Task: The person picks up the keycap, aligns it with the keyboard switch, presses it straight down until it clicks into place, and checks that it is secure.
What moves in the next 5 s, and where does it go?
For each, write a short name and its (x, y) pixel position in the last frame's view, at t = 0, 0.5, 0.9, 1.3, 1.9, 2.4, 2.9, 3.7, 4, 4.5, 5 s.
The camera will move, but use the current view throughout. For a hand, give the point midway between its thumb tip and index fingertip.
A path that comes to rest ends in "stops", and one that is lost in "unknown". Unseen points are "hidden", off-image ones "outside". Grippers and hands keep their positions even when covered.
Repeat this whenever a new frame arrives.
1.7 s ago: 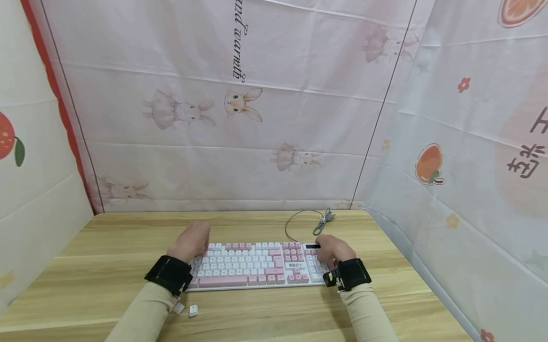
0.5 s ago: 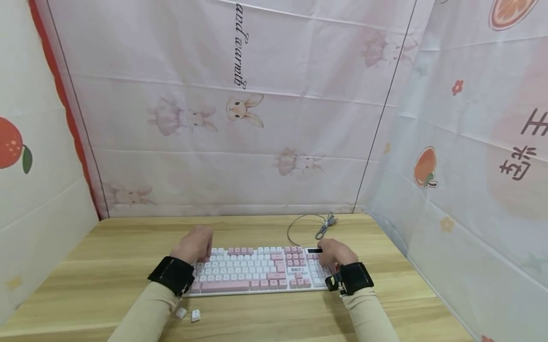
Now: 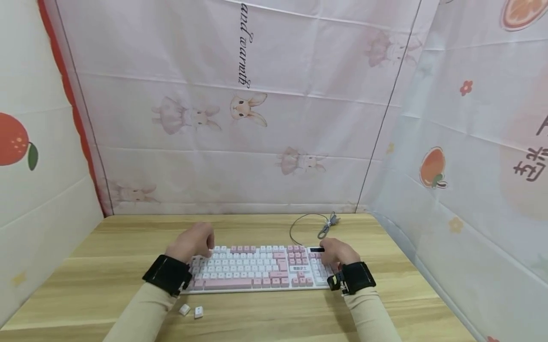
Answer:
left hand: (207, 253) (211, 255) (208, 265) (217, 268) (220, 279) (215, 287) (211, 295) (202, 307) (200, 309) (201, 306) (204, 304)

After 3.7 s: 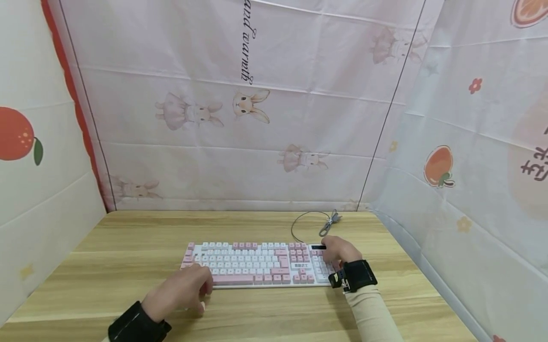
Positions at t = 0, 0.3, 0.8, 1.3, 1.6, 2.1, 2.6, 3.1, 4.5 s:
white keycap: (203, 306) (202, 304) (205, 303) (208, 299) (208, 297) (206, 291) (207, 283) (209, 276) (213, 259)
left hand: (203, 302) (201, 304) (203, 302) (206, 300) (206, 295) (204, 290) (204, 283) (206, 278) (210, 260)

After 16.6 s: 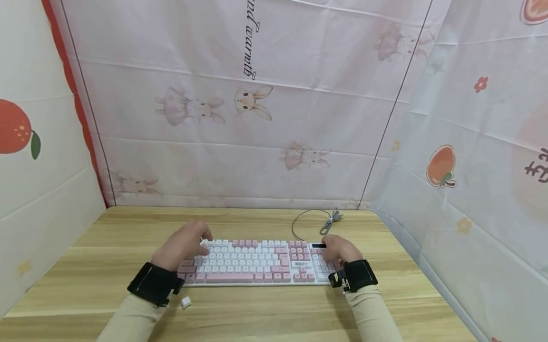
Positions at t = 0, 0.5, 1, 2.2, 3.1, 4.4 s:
left hand: (207, 248) (208, 256) (210, 269) (188, 296) stops

